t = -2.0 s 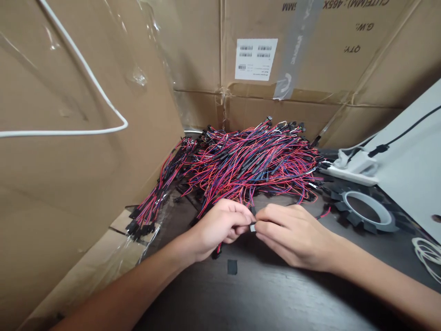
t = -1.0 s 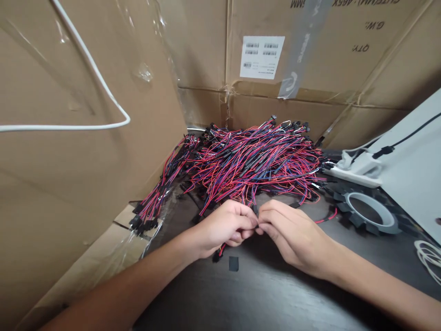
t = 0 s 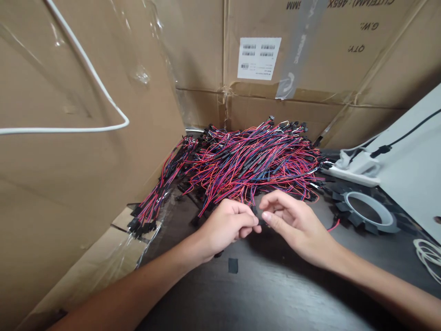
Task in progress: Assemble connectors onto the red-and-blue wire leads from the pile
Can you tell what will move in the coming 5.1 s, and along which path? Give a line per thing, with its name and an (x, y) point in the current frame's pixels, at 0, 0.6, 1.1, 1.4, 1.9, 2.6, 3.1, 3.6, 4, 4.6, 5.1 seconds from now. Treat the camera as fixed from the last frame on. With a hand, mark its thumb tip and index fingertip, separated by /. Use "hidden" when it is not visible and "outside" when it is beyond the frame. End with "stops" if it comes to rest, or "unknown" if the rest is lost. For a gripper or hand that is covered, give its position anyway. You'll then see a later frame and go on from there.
red-and-blue wire harness with black connectors: (260, 222) (254, 220) (257, 219) (258, 218) (257, 218) (257, 227) (258, 231) (255, 232) (256, 238) (261, 242) (256, 232)
left hand: (259, 222)/(260, 231) (258, 217)/(253, 225) (257, 224)/(257, 220) (255, 221)/(257, 221) (256, 219)/(255, 228) (257, 228)/(255, 234) (257, 233)/(256, 242) (256, 234)/(253, 241) (254, 239)/(251, 249) (261, 245)/(256, 256) (251, 240)/(252, 245)
right hand: (263, 216)/(260, 217) (264, 222)/(257, 228) (265, 218)/(260, 224) (265, 218)/(259, 226) (265, 221)/(260, 227) (261, 228)/(261, 237) (258, 233)/(267, 247) (256, 232)/(258, 244) (257, 239)/(256, 248) (261, 243)/(259, 260) (260, 238)/(252, 239)

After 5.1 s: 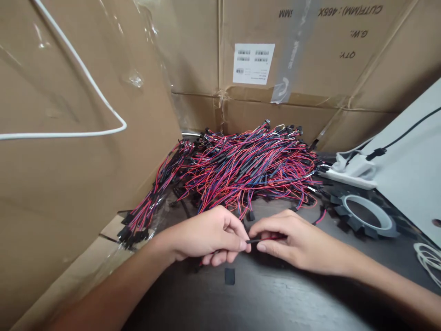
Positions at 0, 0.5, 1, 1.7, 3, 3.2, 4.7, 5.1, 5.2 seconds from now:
red-and-blue wire harness with black connectors: (253, 241) (251, 226) (250, 224) (205, 249) (159, 175) (154, 181) hidden hidden hidden
left hand: (248, 250)/(249, 255) (249, 241)/(255, 224) (251, 228)/(268, 215) (158, 148)/(164, 205) (178, 158)/(176, 153) (169, 166)/(168, 164) unknown
right hand: (257, 247)/(250, 248) (262, 228)/(257, 235) (253, 229)/(263, 249) (244, 264)/(233, 264) (243, 293)/(235, 292) (243, 293)/(236, 293) unknown

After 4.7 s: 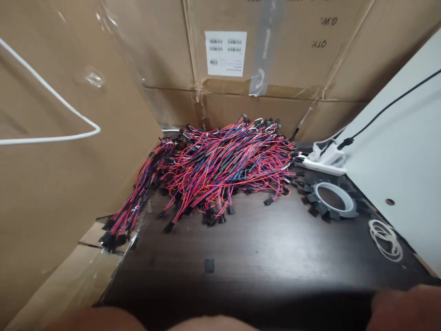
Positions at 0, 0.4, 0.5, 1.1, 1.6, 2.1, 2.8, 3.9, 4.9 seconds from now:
red-and-blue wire harness with black connectors: hidden hidden hidden hidden (247, 179) (244, 188) (255, 227) (261, 257) (242, 259)

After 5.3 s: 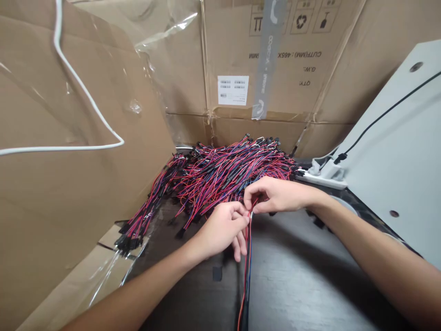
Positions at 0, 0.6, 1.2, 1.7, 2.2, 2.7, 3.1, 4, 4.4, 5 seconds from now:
red-and-blue wire harness with black connectors: (248, 256) (247, 255) (248, 251) (243, 250) (254, 249) (262, 244) (274, 243) (259, 249) (258, 252) (254, 255)
left hand: (252, 217)/(249, 222) (255, 221)/(248, 217) (248, 211)/(241, 211) (250, 212)/(243, 204) (255, 253)/(249, 242) (252, 236)/(253, 239) (258, 231)/(254, 227) (251, 212)/(245, 219) (250, 208)/(242, 214) (248, 212)/(241, 212)
right hand: (254, 213)/(249, 214) (253, 205)/(250, 208) (247, 205)/(242, 199) (244, 191)/(243, 181) (246, 182)/(246, 173) (248, 178)/(249, 169) (246, 186)/(243, 175) (243, 202)/(240, 192) (245, 199)/(241, 190) (238, 207)/(237, 196)

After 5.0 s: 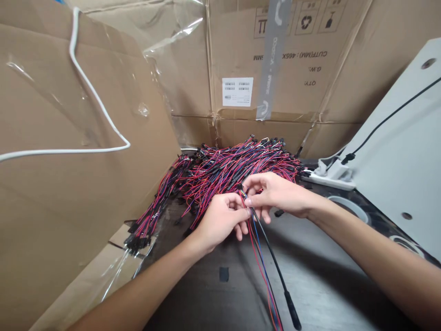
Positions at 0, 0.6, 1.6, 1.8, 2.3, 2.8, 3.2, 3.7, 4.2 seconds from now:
red-and-blue wire harness with black connectors: (262, 256) (259, 255) (254, 255) (254, 256) (253, 253) (251, 248) stops
left hand: (255, 212)/(248, 213) (255, 208)/(249, 209) (257, 217)/(250, 212) (255, 215)/(250, 211) (253, 213)/(248, 209) (245, 202)/(240, 201) (246, 198)/(238, 197) (246, 201)/(240, 199) (246, 203)/(246, 199)
right hand: (245, 207)/(244, 196) (245, 204)/(241, 190) (241, 206)/(251, 204) (244, 205)/(253, 203) (247, 203)/(251, 195) (248, 211)/(248, 205) (248, 213)/(246, 205) (245, 214)/(250, 211) (242, 214)/(250, 215)

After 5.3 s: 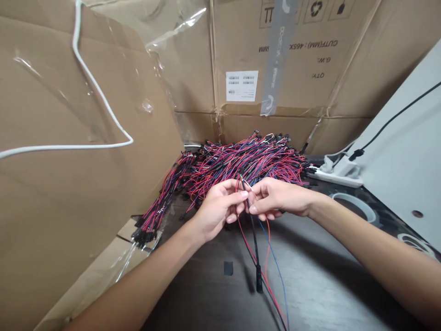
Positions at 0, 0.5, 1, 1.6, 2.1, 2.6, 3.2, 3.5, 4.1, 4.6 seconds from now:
red-and-blue wire harness with black connectors: (256, 246) (258, 247) (260, 247) (255, 246) (252, 243) (256, 242) (252, 246) (238, 247) (239, 241) (238, 241)
left hand: (253, 195)/(248, 191) (252, 194)/(248, 192) (255, 197)/(248, 195) (256, 196)/(246, 192) (248, 189)/(243, 192) (249, 189)/(245, 192) (246, 188)/(244, 199) (262, 210)/(259, 207) (254, 197)/(252, 205) (257, 209)/(254, 214)
right hand: (251, 215)/(255, 215) (250, 211)/(261, 214) (249, 221)/(263, 222) (245, 220)/(265, 223) (244, 198)/(250, 203) (244, 208)/(259, 208) (246, 190)/(250, 192) (245, 187)/(245, 193) (246, 189)/(245, 192) (248, 185)/(248, 188)

